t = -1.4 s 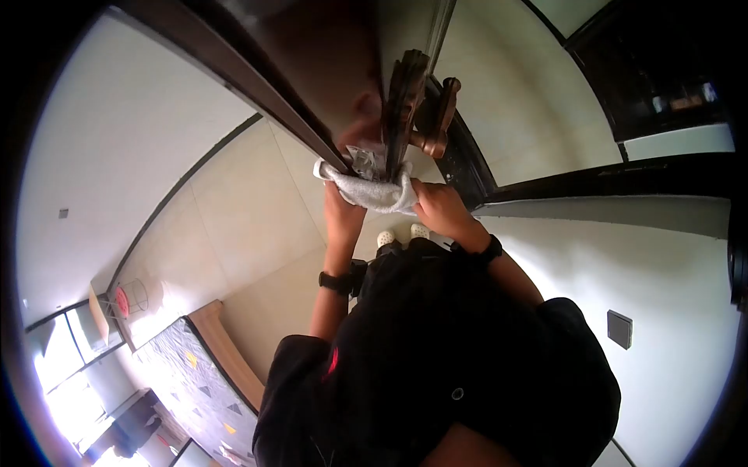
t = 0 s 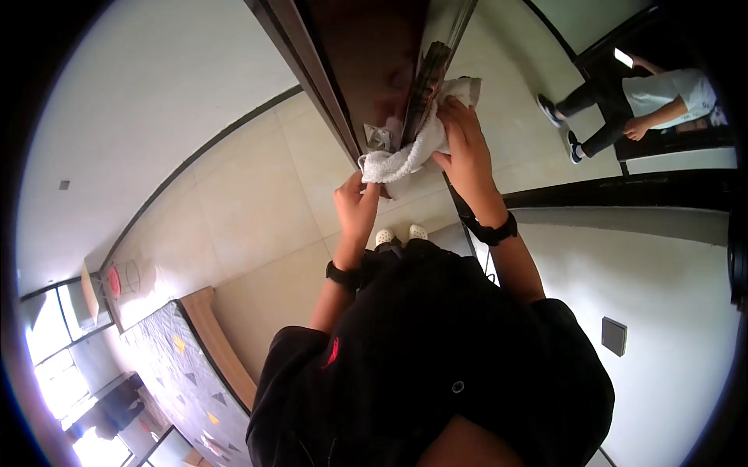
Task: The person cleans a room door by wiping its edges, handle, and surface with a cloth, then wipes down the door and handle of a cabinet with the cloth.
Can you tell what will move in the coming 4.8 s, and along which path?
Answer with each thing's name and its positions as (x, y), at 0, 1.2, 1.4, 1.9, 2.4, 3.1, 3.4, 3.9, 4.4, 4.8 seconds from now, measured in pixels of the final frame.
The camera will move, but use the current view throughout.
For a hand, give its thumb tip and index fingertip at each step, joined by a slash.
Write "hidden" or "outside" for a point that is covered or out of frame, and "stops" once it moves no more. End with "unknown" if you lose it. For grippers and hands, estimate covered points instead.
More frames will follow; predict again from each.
white cloth: (415, 152) (409, 154) (412, 152) (417, 154) (408, 151) (400, 151) (397, 144) (410, 166) (395, 181) (422, 180)
left hand: (375, 172)/(377, 174) (365, 164)/(357, 149) (370, 165)/(364, 150) (369, 169)/(361, 158) (366, 164)/(362, 154) (358, 158)/(356, 150) (364, 185)/(358, 175) (364, 152)/(350, 150) (362, 156)/(351, 161) (363, 183)/(363, 193)
right hand: (433, 148)/(438, 108) (433, 143)/(441, 118) (434, 146)/(441, 118) (445, 106)/(440, 91) (426, 121)/(435, 106) (428, 107)/(431, 91) (423, 103)/(427, 81) (445, 160)/(446, 141) (437, 196)/(431, 180) (465, 178)/(470, 161)

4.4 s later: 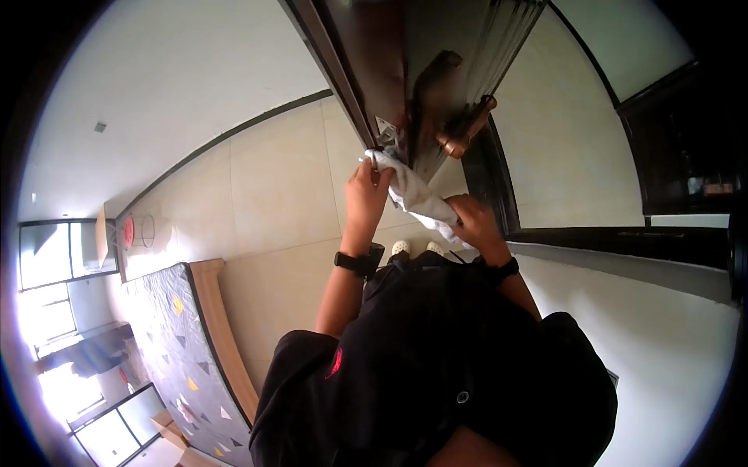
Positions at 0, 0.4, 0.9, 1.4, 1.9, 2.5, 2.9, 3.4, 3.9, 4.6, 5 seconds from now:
white cloth: (415, 195) (439, 199) (405, 130) (405, 146) (417, 163) (425, 162) (432, 162) (419, 212) (425, 177) (415, 149) (400, 133)
left hand: (388, 166)/(377, 169) (384, 191)/(383, 201) (365, 126)/(343, 115) (369, 152)/(368, 163) (348, 170)/(348, 160) (389, 158)/(374, 142) (390, 168)/(385, 158) (405, 191)/(397, 182) (366, 177)/(337, 163) (395, 170)/(362, 147) (386, 165)/(367, 145)
right hand: (452, 216)/(448, 201) (480, 204)/(487, 188) (453, 97)/(458, 77) (439, 124)/(448, 113) (450, 142)/(461, 129) (452, 143)/(463, 131) (459, 148)/(471, 149) (442, 206)/(444, 200) (501, 165)/(506, 151) (441, 151)/(448, 122) (425, 149)/(418, 121)

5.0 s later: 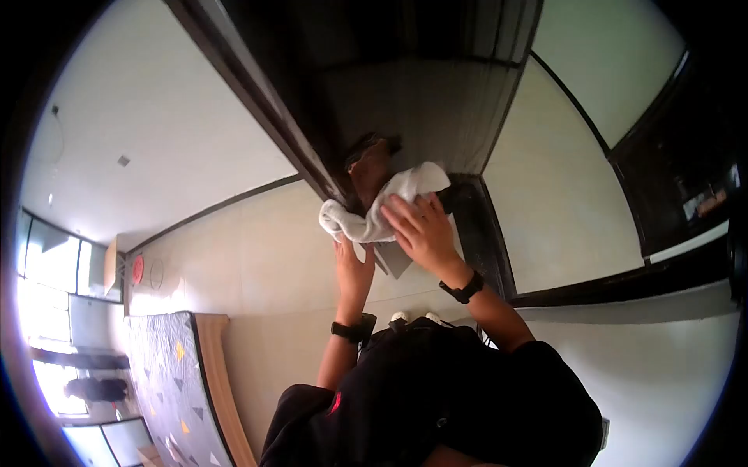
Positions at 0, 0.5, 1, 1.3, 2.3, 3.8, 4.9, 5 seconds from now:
white cloth: (380, 212) (390, 231) (384, 219) (378, 216) (381, 221) (332, 216) (338, 237) (339, 238)
left hand: (370, 241)/(353, 223) (373, 277)/(373, 273) (364, 246)/(341, 227) (373, 250)/(349, 228) (350, 248)/(340, 227) (287, 160)/(269, 151) (303, 167)/(281, 159) (300, 166)/(280, 157)
right hand: (401, 226)/(391, 202) (402, 224)/(404, 180) (419, 205)/(404, 173) (407, 190)/(403, 178) (401, 202)/(406, 186) (376, 273)/(385, 258) (377, 293)/(376, 276) (377, 293)/(377, 276)

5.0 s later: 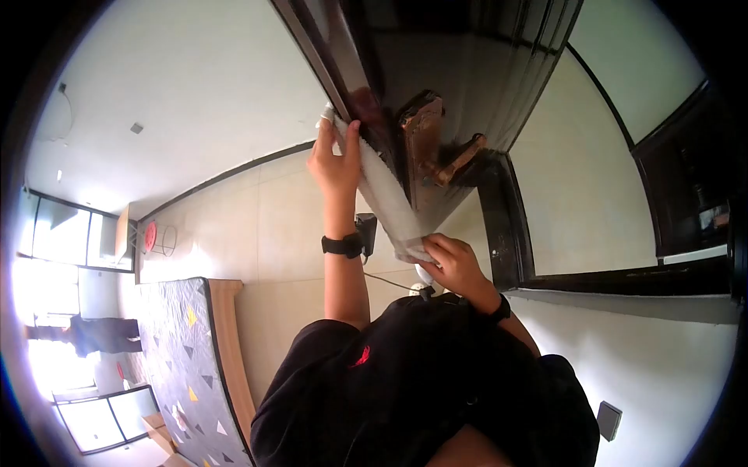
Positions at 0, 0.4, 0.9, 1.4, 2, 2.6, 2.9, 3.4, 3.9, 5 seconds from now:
white cloth: (388, 198) (388, 203) (383, 198) (413, 213) (461, 211) (429, 192) (430, 213) (437, 220) (441, 221) (457, 228)
left hand: (350, 120)/(327, 110) (349, 124)/(333, 115) (347, 128)/(340, 139) (373, 156)/(366, 145) (427, 214)/(430, 190) (412, 212)/(428, 205) (420, 227)/(431, 222) (425, 232)/(434, 226) (427, 237)/(434, 230) (424, 174)/(397, 151)
right hand: (421, 259)/(423, 241) (421, 259)/(423, 240) (423, 258)/(424, 240) (464, 226)/(455, 205) (428, 250)/(490, 192) (417, 211)/(436, 170) (423, 226)/(441, 194) (432, 233)/(450, 202) (435, 238)/(452, 210) (462, 256)/(482, 225)

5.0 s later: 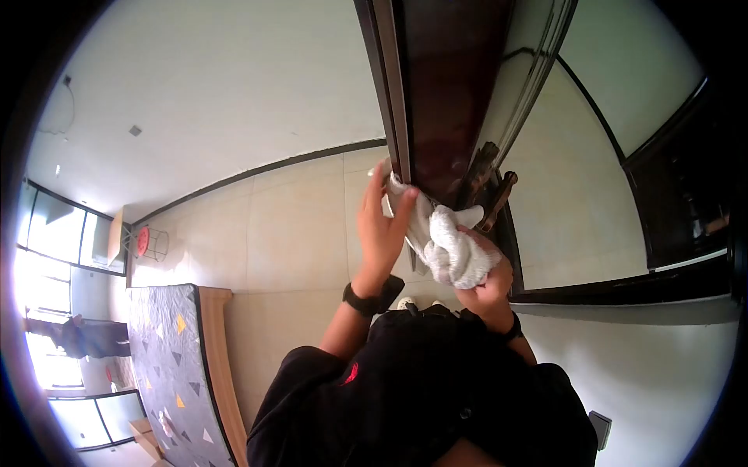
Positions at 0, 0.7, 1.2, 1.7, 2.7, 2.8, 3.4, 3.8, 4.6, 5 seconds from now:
white cloth: (442, 237) (432, 239) (431, 246) (428, 219) (422, 231) (420, 235) (418, 250) (423, 277) (436, 258) (426, 234)
left hand: (411, 185)/(386, 163) (399, 179)/(386, 158) (392, 209)/(388, 198) (421, 250)/(415, 223) (414, 249)/(411, 238) (412, 252)/(409, 241) (409, 263)/(408, 250) (415, 264)/(416, 251) (413, 249)/(407, 229) (426, 195)/(421, 170)
right hand: (446, 264)/(465, 233) (440, 257)/(448, 230) (437, 259)/(451, 229) (409, 241)/(433, 195) (417, 240)/(426, 229) (416, 245)/(423, 232) (421, 262)/(422, 249) (435, 280)/(435, 272) (449, 273)/(450, 245) (450, 258)/(462, 229)

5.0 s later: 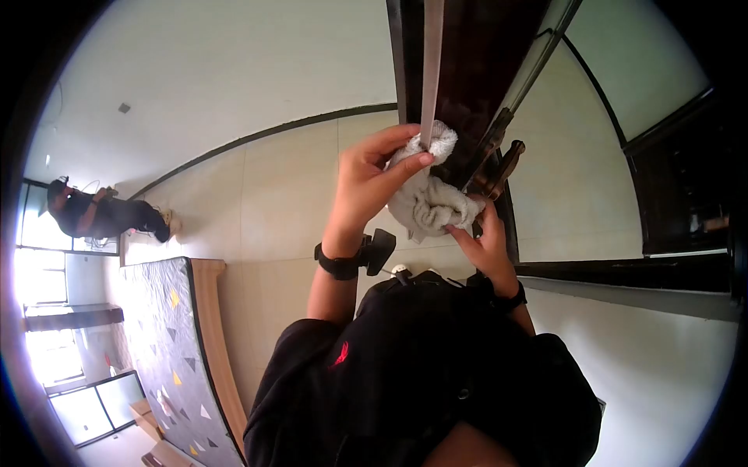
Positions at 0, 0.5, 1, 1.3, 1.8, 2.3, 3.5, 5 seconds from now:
white cloth: (427, 196) (435, 202) (434, 239) (424, 240) (409, 223) (436, 193) (444, 196) (416, 206)
left hand: (430, 154)/(424, 128) (420, 159)/(404, 142) (417, 208)/(410, 197) (403, 220)/(399, 208) (391, 203)/(372, 172) (423, 154)/(383, 107) (426, 154)/(392, 104) (393, 162)/(398, 133)
right hand: (450, 224)/(463, 193) (452, 227)/(466, 202) (439, 247)/(450, 225) (434, 251)/(446, 227) (435, 251)/(449, 227) (450, 244)/(475, 225) (458, 247)/(475, 227) (417, 211)/(426, 154)

